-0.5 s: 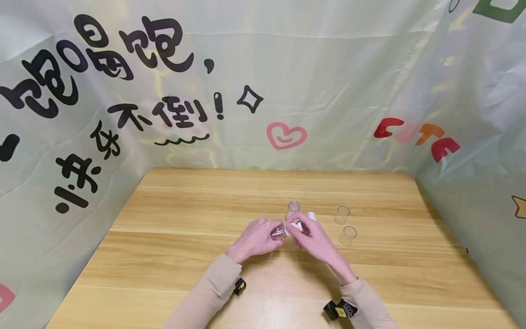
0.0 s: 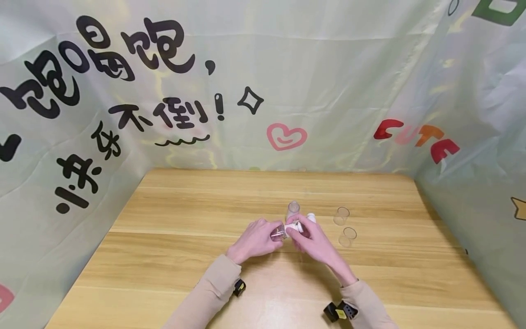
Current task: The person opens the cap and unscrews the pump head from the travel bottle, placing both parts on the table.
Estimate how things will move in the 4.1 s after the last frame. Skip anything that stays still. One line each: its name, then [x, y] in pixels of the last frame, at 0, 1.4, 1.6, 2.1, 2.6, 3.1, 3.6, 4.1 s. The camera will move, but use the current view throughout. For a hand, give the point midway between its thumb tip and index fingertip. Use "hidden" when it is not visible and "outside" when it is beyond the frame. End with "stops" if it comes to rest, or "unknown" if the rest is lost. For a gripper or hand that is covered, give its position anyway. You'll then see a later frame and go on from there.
white pump head: [293, 228] [316, 235] [316, 237] [318, 240] stops
right hand: [291, 230] [319, 236] [320, 239] [320, 243] [319, 243] [319, 244] [318, 245] [315, 240]

